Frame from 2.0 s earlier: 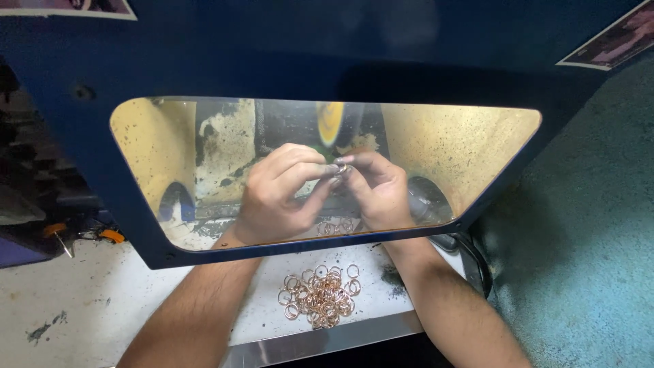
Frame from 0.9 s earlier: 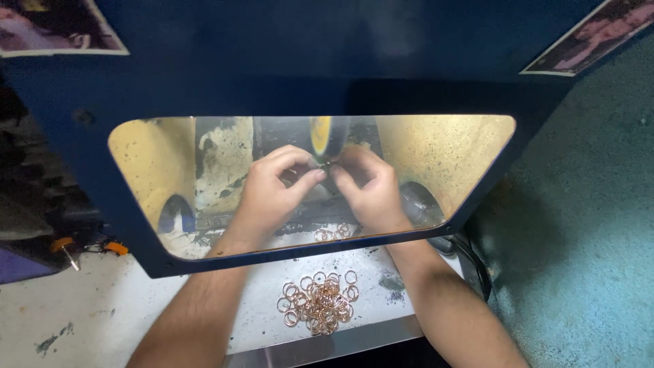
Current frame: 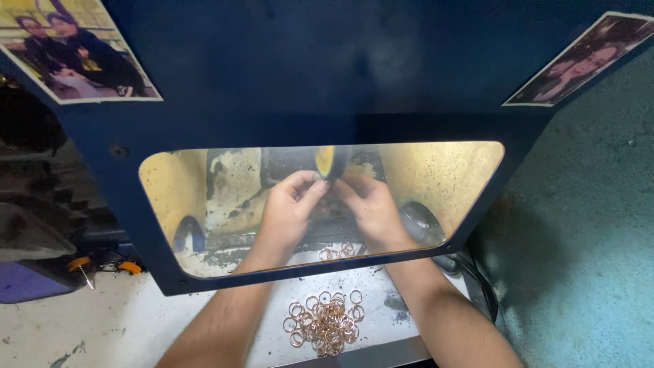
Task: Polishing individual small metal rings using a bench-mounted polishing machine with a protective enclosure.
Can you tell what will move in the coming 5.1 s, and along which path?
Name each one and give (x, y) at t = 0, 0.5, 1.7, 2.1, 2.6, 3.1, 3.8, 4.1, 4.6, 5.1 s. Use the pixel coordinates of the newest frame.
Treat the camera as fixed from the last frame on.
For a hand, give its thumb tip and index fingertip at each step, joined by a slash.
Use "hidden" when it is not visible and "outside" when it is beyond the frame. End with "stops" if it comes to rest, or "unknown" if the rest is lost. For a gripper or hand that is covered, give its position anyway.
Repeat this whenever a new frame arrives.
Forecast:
small metal ring: (331, 182) (333, 185) (333, 183) (331, 183) (333, 181) (335, 180) (334, 201) (333, 196) (328, 191) (330, 178)
left hand: (327, 183)/(332, 182) (331, 188)/(328, 183) (329, 186)/(325, 183) (332, 188)/(326, 184) (328, 180)/(334, 178) (332, 182)/(336, 182) (336, 209)/(331, 210) (333, 200)/(327, 189) (325, 188)/(328, 186) (324, 177)/(331, 179)
right hand: (326, 180)/(321, 179) (331, 187)/(322, 183) (337, 182)/(331, 172) (331, 178)/(326, 172) (332, 180)/(328, 176) (335, 181)/(330, 177) (338, 204)/(334, 198) (335, 200)/(335, 195) (322, 194)/(333, 178) (332, 178)/(327, 179)

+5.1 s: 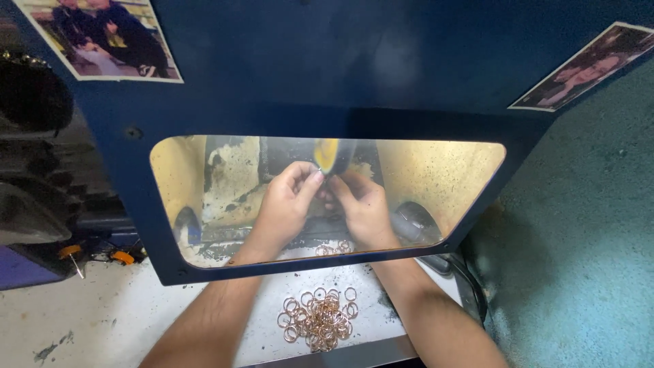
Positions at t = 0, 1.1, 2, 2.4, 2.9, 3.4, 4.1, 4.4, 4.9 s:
left hand: (320, 174)/(327, 176) (328, 183)/(325, 181) (325, 186)/(325, 186) (327, 186)/(327, 184) (323, 178)/(324, 180) (329, 179)/(327, 178) (327, 181)/(325, 181) (331, 193)/(323, 185) (324, 176)/(324, 179)

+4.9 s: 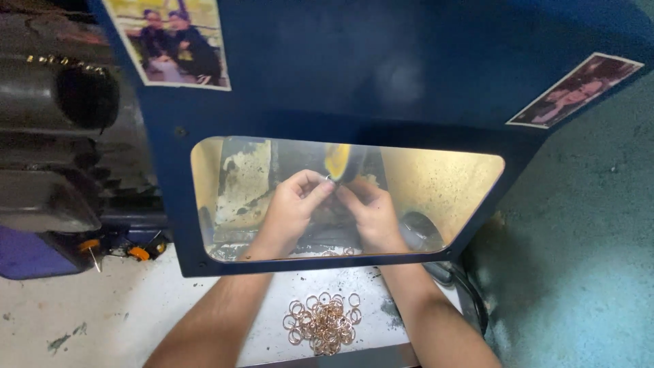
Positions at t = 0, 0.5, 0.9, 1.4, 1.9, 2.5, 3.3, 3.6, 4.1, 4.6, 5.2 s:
small metal ring: (333, 181) (322, 196) (318, 194) (315, 190) (319, 191) (335, 203) (337, 188) (342, 188) stops
left hand: (334, 183)/(334, 186) (324, 199)/(321, 198) (320, 199)/(319, 192) (313, 192)/(314, 182) (318, 195)/(316, 188) (332, 204)/(332, 200) (335, 196)/(335, 190) (335, 193)/(337, 185) (336, 195)/(339, 187) stops
right hand: (335, 187)/(329, 181) (328, 209)/(336, 190) (326, 203)/(330, 185) (327, 194)/(335, 177) (320, 215)/(326, 194) (337, 204)/(338, 198) (336, 193)/(338, 184) (343, 194)/(345, 184) stops

